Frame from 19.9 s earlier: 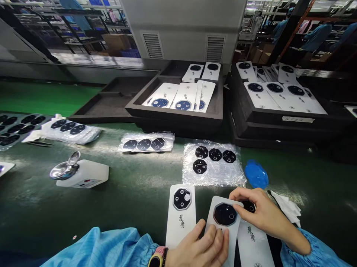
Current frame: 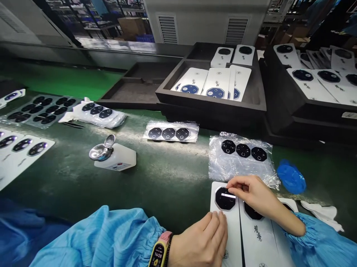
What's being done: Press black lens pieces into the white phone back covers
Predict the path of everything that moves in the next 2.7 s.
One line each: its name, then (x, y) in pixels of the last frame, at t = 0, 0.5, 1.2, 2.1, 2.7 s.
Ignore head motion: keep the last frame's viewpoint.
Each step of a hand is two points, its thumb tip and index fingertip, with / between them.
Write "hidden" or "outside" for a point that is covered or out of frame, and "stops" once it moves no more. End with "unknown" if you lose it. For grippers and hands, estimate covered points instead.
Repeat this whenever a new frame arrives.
right hand: (228, 187)/(225, 195) (227, 186)/(225, 194) (227, 186)/(226, 194) (228, 186)/(224, 195) (235, 190)/(226, 199)

